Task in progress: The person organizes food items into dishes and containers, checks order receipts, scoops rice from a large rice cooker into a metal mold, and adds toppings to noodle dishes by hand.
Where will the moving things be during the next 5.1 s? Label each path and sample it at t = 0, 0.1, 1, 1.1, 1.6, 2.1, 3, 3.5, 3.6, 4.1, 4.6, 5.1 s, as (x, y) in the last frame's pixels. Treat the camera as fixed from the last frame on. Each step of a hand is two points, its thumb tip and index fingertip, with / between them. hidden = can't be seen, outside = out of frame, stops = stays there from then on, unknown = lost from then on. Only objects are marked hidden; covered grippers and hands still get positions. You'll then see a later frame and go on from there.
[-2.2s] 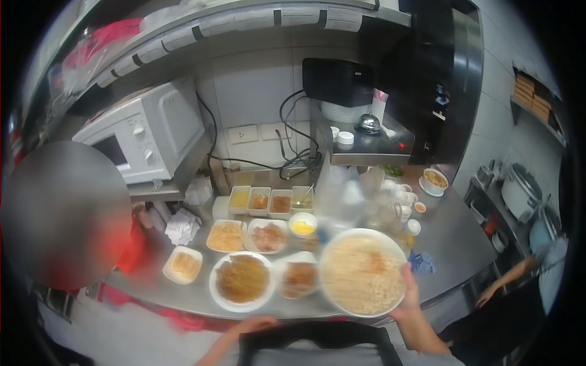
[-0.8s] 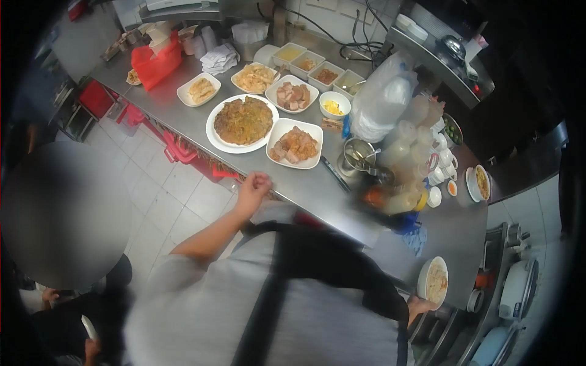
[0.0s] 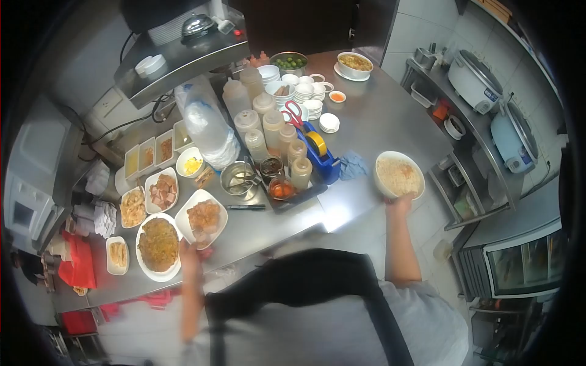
round white bowl of fried rice: (399, 176) (400, 169) (391, 99) (393, 98) stops
square white dish of browned meat: (201, 220) (202, 228) (367, 120) (368, 117) (365, 105) stops
small wooden clothespin: hidden hidden hidden hidden hidden hidden hidden hidden (301, 59) (368, 97) hidden hidden
left hand: (195, 244)/(192, 234) (195, 253)/(190, 242) (363, 133)/(352, 125) (364, 129)/(351, 122) (364, 111)/(357, 106) (283, 90)/(277, 92) (279, 85)/(277, 86) (279, 77)/(273, 74) (307, 64)/(303, 59) (377, 101)/(369, 96) (365, 157)/(362, 148) (290, 278)/(274, 268)
right hand: (415, 191)/(406, 190) (417, 185)/(407, 183) (408, 105)/(404, 107) (410, 102)/(406, 104) (412, 106)/(406, 105) (416, 120)/(413, 122) (417, 122)/(414, 122) (412, 121)/(411, 119) (399, 114)/(397, 111) (386, 86)/(384, 87) (368, 64)/(367, 60) (349, 48)/(345, 45)

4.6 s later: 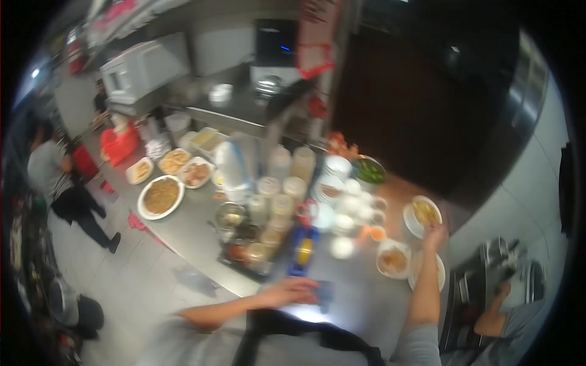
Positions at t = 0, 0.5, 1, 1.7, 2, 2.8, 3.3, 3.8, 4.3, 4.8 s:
square white dish of golden fried pieces: hidden hidden hidden (104, 154) (104, 154) (104, 154) (104, 154) (104, 154) (110, 156) (102, 166)
white paper order receipt: hidden hidden hidden hidden hidden (112, 132) (137, 132) hidden hidden hidden
left hand: (309, 294)/(318, 286) (170, 289)/(172, 275) (159, 288)/(156, 278) (186, 314)/(191, 309) (139, 297)/(144, 292) (102, 197)/(96, 178) (140, 132)/(140, 128) (121, 139)/(118, 130) (106, 158)/(110, 159) (98, 172)/(100, 169)
right hand: (429, 222)/(431, 218) (385, 190)/(385, 185) (332, 252)/(331, 248) (222, 121)/(205, 113) (123, 77)/(118, 75) (117, 141)/(116, 132) (156, 195)/(159, 185) (176, 218)/(181, 209) (173, 219)/(179, 211) (174, 218)/(179, 214)

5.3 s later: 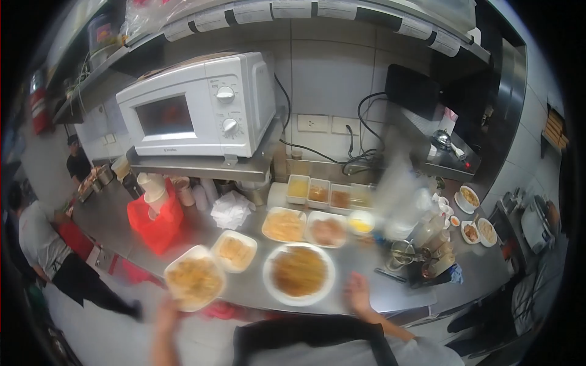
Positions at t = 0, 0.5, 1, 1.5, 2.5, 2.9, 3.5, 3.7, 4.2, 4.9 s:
square white dish of golden fried pieces: (195, 278) (356, 294) (354, 271) stops
squeeze bottle of brown sauce: hidden hidden (432, 188) (432, 188) (432, 188) (418, 190) (477, 202) (479, 223) (476, 224) (472, 231)
small white sauce dish: hidden hidden (468, 238) (453, 235) hidden hidden (451, 228) stops
left hand: (179, 301)/(179, 290) (341, 313)/(334, 301) (354, 292)/(344, 285) (373, 301)/(369, 295) (375, 295)/(366, 295) (377, 297)/(369, 295) (342, 301)/(325, 309) stops
right hand: (351, 282)/(351, 275) (422, 306)/(425, 293) (452, 296)/(457, 285) (456, 234)/(454, 230) (444, 204)/(445, 190) (422, 195)/(417, 185) (479, 213)/(477, 197) (483, 232)/(480, 220) (470, 224)/(468, 224) (474, 238)/(472, 232)

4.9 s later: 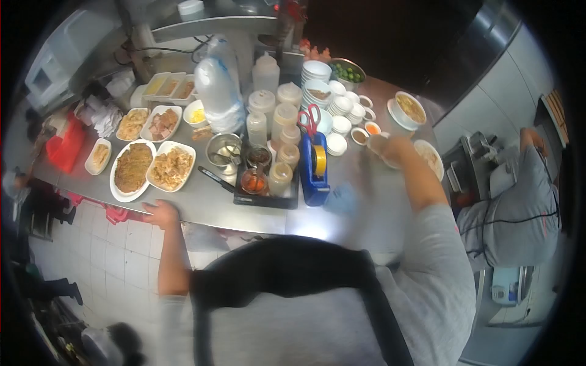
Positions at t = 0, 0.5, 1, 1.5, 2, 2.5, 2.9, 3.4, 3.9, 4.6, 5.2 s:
square white dish of spring rolls: (98, 156) (98, 156) (98, 156) (98, 156) (98, 156) (98, 156) (98, 158) (90, 160) (77, 168) (117, 182) (199, 221)
blue wiping cloth: (342, 199) (342, 199) (342, 199) (342, 199) (342, 199) (342, 199) (342, 199) (342, 199) (342, 199) (342, 199) (350, 214)
squeeze bottle of brown sauce: (385, 146) (353, 72) (294, 63) hidden hidden hidden hidden hidden hidden (292, 69) (292, 69)
left hand: (157, 200)/(141, 203) (158, 203)/(140, 206) (156, 203)/(138, 208) (156, 202)/(139, 205) (156, 208)/(138, 211) (96, 191)/(90, 190) (98, 168)/(99, 169) (93, 169)/(94, 172) (78, 187)/(78, 179) (100, 201)/(109, 191) (165, 225)/(184, 204)
right hand: (388, 159)/(389, 149) (363, 65)/(379, 58) (284, 75)/(298, 59) (359, 103)/(371, 90) (386, 175)/(398, 170) (332, 225)/(349, 223) (326, 233)/(342, 231) (277, 228)/(286, 217) (259, 221)/(277, 211) (311, 230)/(322, 222) (361, 211)/(368, 204)

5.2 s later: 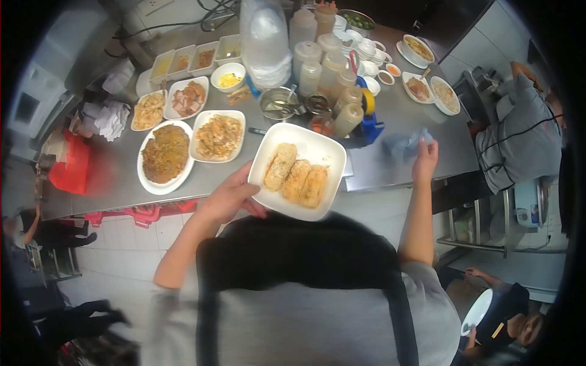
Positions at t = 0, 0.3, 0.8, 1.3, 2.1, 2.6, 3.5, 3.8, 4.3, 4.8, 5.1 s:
square white dish of spring rolls: (298, 172) (351, 184) (363, 189) (368, 193) (402, 189) (407, 194) (401, 195) (378, 185) (331, 182) (322, 186) (326, 186)
blue wiping cloth: (406, 145) (391, 170) (381, 169) (391, 187) (443, 219) (429, 173) (448, 226) (449, 203) (394, 151) stops
left hand: (258, 189)/(267, 162) (313, 193)/(322, 170) (331, 196)/(338, 173) (337, 199)/(344, 178) (374, 185)/(379, 172) (380, 186)/(387, 174) (372, 192)/(378, 176) (347, 195)/(350, 172) (306, 207)/(298, 182) (302, 212)/(293, 187) (307, 210)/(300, 187)
right hand: (419, 139)/(421, 133) (384, 147)/(381, 135) (391, 172)/(378, 171) (405, 190)/(391, 194) (454, 209)/(448, 208) (427, 178)/(425, 167) (456, 217)/(450, 210) (458, 191)/(454, 190) (408, 136)/(413, 119) (349, 203)/(336, 171) (337, 207)/(325, 169)

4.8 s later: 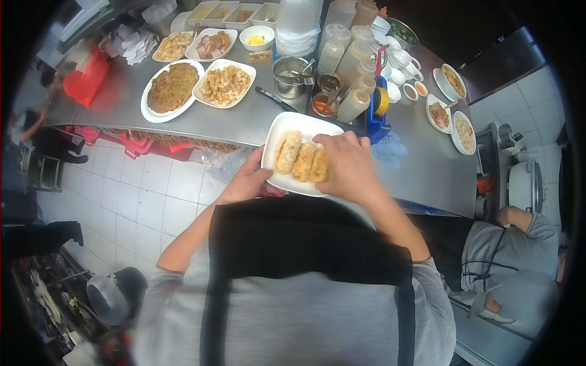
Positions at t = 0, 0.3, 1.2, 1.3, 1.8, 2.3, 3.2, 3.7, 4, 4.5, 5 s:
square white dish of spring rolls: (301, 155) (306, 155) (307, 155) (309, 156) (280, 147) (326, 162) (332, 170) (335, 171) (352, 158) (366, 155) (367, 153)
blue wiping cloth: (390, 149) (390, 149) (390, 149) (390, 149) (386, 146) (404, 194) (358, 161) (357, 180) (376, 189) (406, 204) (378, 183)
left hand: (271, 173)/(274, 148) (277, 173)/(280, 150) (279, 172)/(283, 150) (280, 172)/(285, 151) (249, 168)/(250, 145) (289, 172)/(296, 149) (300, 176)/(309, 156) (303, 175)/(311, 158) (321, 163)/(328, 144) (335, 158)/(339, 139) (336, 158)/(339, 138)
right hand: (324, 183)/(320, 142) (308, 179)/(307, 130) (325, 182)/(319, 126) (327, 180)/(324, 127) (383, 156)/(384, 147) (421, 164)/(424, 165) (368, 177)/(357, 166) (372, 190)/(356, 185) (380, 189)/(364, 186) (417, 194)/(405, 193) (393, 190)/(380, 185)

